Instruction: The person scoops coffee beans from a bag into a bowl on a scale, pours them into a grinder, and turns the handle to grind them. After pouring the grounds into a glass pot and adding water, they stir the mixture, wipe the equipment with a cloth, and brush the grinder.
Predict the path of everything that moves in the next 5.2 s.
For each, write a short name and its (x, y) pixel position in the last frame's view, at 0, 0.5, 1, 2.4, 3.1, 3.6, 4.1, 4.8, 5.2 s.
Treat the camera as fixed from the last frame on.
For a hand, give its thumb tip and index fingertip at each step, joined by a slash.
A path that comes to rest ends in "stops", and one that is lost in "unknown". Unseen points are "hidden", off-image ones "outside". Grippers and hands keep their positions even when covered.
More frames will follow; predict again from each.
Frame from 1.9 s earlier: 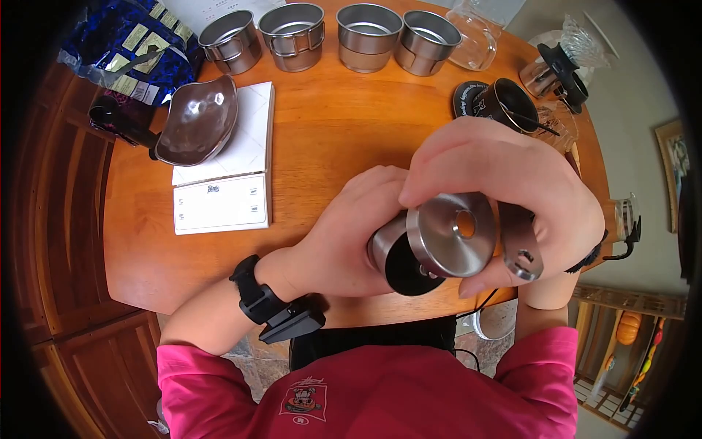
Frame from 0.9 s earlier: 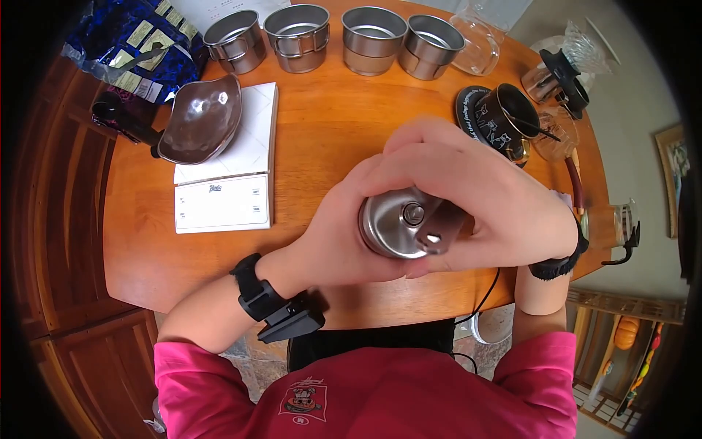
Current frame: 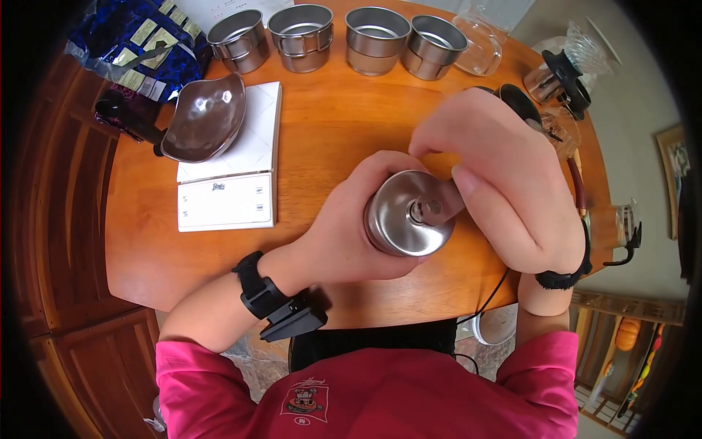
steel coffee grinder body with brown band: (371, 221) (371, 220) (371, 226) (371, 216) (371, 204) (375, 202) (379, 199) (366, 190) (359, 182)
round steel grinder lid: (411, 213) (411, 214) (412, 222) (389, 178) (401, 178) (406, 178) (412, 179) (395, 163) (393, 161)
flat metal crank handle with knob: (443, 202) (439, 202) (434, 215) (440, 193) (425, 253) (436, 186) (441, 131) (431, 226) (336, 225)
left hand: (423, 259)/(422, 172) (423, 258)/(420, 169) (420, 264)/(424, 175) (413, 213)/(393, 147) (417, 232)/(407, 151) (412, 253)/(419, 182) (412, 238)/(411, 157) (409, 220)/(394, 135) (409, 220)/(393, 139)
right hand: (475, 192)/(438, 149) (466, 198)/(438, 158) (463, 213)/(426, 172) (482, 238)/(481, 201) (448, 351)/(431, 335) (275, 201)/(281, 180) (466, 96)/(470, 100) (440, 308)/(454, 287) (295, 332)/(281, 308)

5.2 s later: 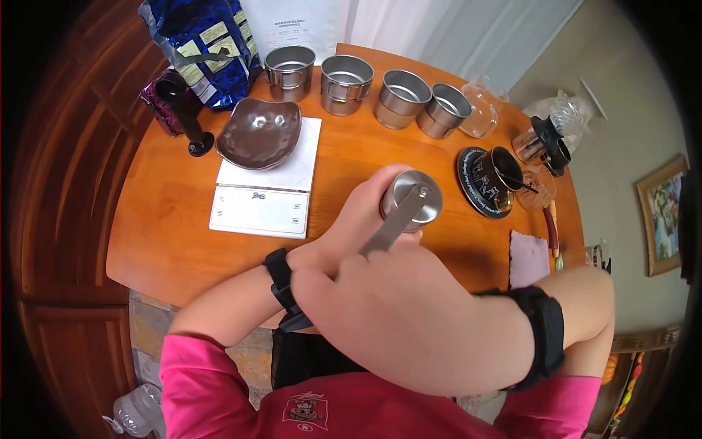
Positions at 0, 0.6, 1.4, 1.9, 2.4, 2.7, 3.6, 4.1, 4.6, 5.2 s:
steel coffee grinder body with brown band: (389, 209) (406, 223) (396, 216) (392, 209) (405, 223) (401, 219) (400, 220) (395, 222) (411, 239) (409, 233)
round steel grinder lid: (416, 196) (429, 210) (418, 200) (419, 199) (424, 207) (423, 200) (420, 203) (424, 214) (434, 228) (435, 222)
flat metal crank handle with knob: (393, 226) (427, 159) (460, 227) (406, 245) (425, 183) (432, 158) (459, 235) (412, 252) (437, 219) (465, 199)
left hand: (423, 239)/(417, 181) (424, 253)/(428, 195) (420, 243)/(421, 182) (421, 243)/(420, 179) (423, 250)/(428, 188) (421, 247)/(420, 188) (422, 248)/(423, 188) (423, 255)/(432, 197) (426, 268)/(436, 216) (429, 265)/(435, 205)
right hand: (346, 307)/(344, 283) (410, 110)/(419, 117) (483, 260)/(506, 261) (381, 324)/(375, 306) (346, 147)/(340, 132) (425, 117)/(437, 124) (480, 283)/(500, 280) (365, 334)/(369, 326) (355, 162)/(360, 151) (487, 169)/(490, 177)

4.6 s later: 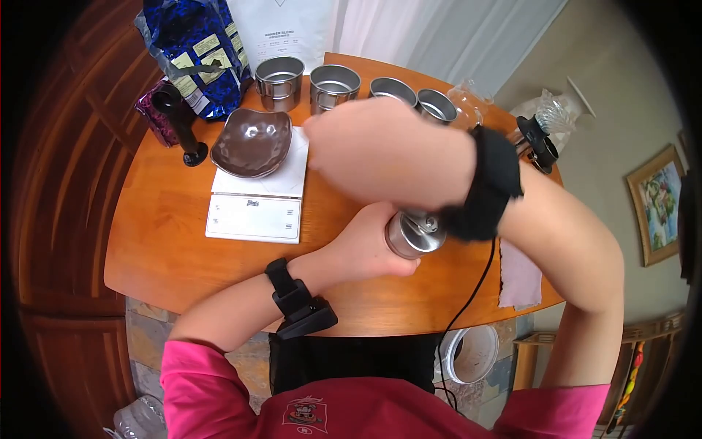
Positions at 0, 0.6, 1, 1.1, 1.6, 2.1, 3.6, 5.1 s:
steel coffee grinder body with brown band: (399, 239) (398, 234) (392, 227) (392, 228) (384, 214) (392, 229) (388, 230) (394, 229)
round steel grinder lid: (421, 228) (422, 223) (413, 213) (414, 212) (411, 212) (414, 216) (416, 223) (416, 216)
flat metal crank handle with knob: (422, 218) (450, 199) (454, 239) (444, 250) (399, 220) (402, 173) (405, 267) (455, 226)
left hand: (415, 266)/(423, 216) (417, 264)/(422, 207) (416, 255)/(416, 197) (415, 256)/(417, 196) (413, 253)/(411, 200) (414, 256)/(414, 200) stops
right hand: (343, 167)/(347, 158) (471, 169)/(474, 177) (475, 271)/(492, 257) (452, 310)/(468, 291) (325, 289)/(322, 271) (373, 129)/(383, 121) (371, 344)/(366, 327) (478, 248)/(493, 243)

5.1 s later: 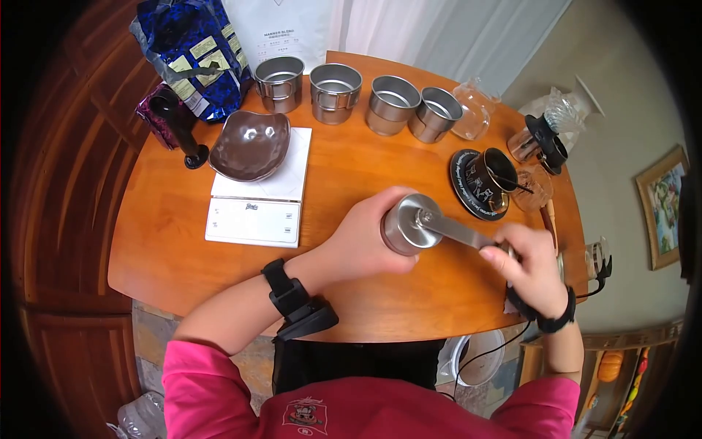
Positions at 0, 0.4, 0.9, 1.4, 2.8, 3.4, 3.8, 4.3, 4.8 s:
steel coffee grinder body with brown band: (395, 235) (398, 236) (402, 242) (407, 248) (389, 233) (393, 241) (385, 237) (390, 234) (401, 264)
round steel grinder lid: (418, 221) (425, 226) (426, 214) (433, 238) (409, 213) (414, 223) (411, 224) (429, 208) (475, 181)
flat metal crank handle with knob: (458, 232) (428, 279) (441, 235) (451, 194) (438, 234) (533, 265) (420, 238) (446, 239) (502, 192)
left hand: (416, 262)/(421, 205) (420, 269)/(426, 208) (418, 273)/(425, 219) (422, 278)/(431, 222) (424, 246)/(412, 193) (426, 258)/(414, 196) (430, 255)/(417, 200) (426, 254)/(416, 205) (424, 274)/(432, 230)
right hand: (482, 255)/(498, 250) (412, 357)/(414, 338) (302, 270)/(302, 234) (457, 147)/(467, 153) (449, 278)/(467, 253) (516, 242)/(523, 219) (406, 252)/(414, 189) (412, 240)/(427, 175) (474, 219)/(461, 155)

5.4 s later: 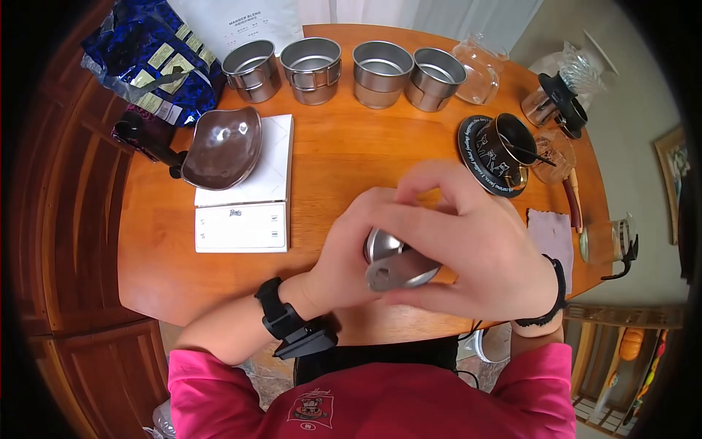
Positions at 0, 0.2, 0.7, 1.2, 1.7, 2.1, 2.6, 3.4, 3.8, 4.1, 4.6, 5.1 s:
steel coffee grinder body with brown band: (367, 248) (367, 239) (372, 245) (377, 243) (384, 259) (384, 259) (384, 259) (390, 259) (395, 255) (394, 250) (374, 249) (367, 251)
round steel grinder lid: (387, 246) (399, 232) (397, 229) (404, 220) (408, 227) (408, 227) (408, 227) (402, 232) (401, 231) (394, 213) (383, 214) (380, 217)
flat metal crank handle with knob: (406, 269) (412, 244) (407, 232) (547, 178) (559, 261) (490, 340) (138, 226) (170, 220) (169, 227) stops
left hand: (421, 274)/(414, 212) (423, 273)/(408, 201) (425, 272)/(401, 186) (414, 267)/(385, 173) (470, 336)/(494, 307) (405, 369)/(419, 312) (144, 250)/(139, 246) (170, 247)/(158, 241) (221, 263)/(199, 218) (388, 272)/(370, 193) (401, 268)/(397, 205) (393, 269)/(388, 204)
right hand: (407, 294)/(383, 226) (410, 273)/(387, 205) (402, 271)/(377, 198) (514, 212)/(466, 155) (646, 283)/(534, 292) outside/(442, 350) (420, 252)/(426, 178) (405, 262)/(405, 208) (404, 267)/(403, 204) (499, 239)/(515, 170) (587, 187)/(591, 182) (575, 189)/(572, 190)

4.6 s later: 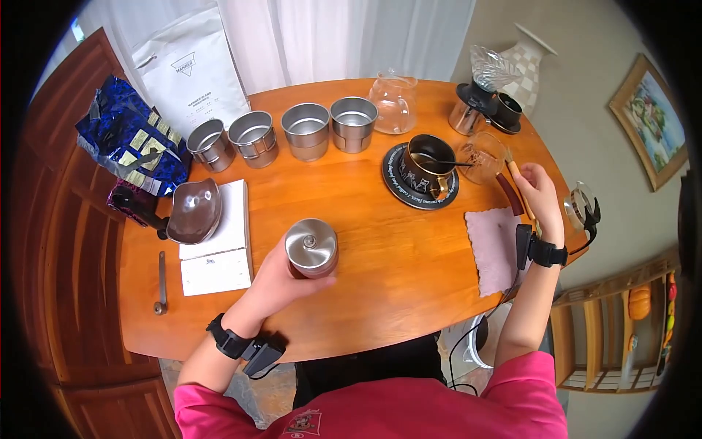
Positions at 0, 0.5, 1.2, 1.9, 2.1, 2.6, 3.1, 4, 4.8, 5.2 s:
steel coffee grinder body with brown band: (307, 271) (304, 274) (306, 286) (316, 298) (317, 298) (322, 304) (316, 303) (331, 312) (330, 287) (335, 313)
round steel grinder lid: (310, 244) (311, 247) (327, 269) (348, 294) (348, 298) (356, 311) (345, 314) (364, 331) (370, 273) (378, 310)
glass pot with wooden handle: (482, 158) (484, 156) (371, 166) (314, 220) (313, 225) (296, 220) stops
left hand: (332, 283)/(322, 235) (327, 285)/(316, 236) (332, 302)/(325, 253) (338, 323)/(339, 271) (339, 322)/(341, 273) (345, 330)/(344, 280) (347, 329)/(349, 287) (350, 338)/(356, 292) (351, 318)/(340, 269) (351, 339)/(358, 298)
right hand: (517, 174)/(523, 167) (510, 180)/(509, 182) (437, 183)/(429, 171) (365, 213)/(363, 204) (365, 218)/(362, 209) (343, 344)/(314, 267) (321, 329)/(309, 278) (333, 337)/(313, 300) (330, 309)/(340, 243) (335, 342)/(341, 292)

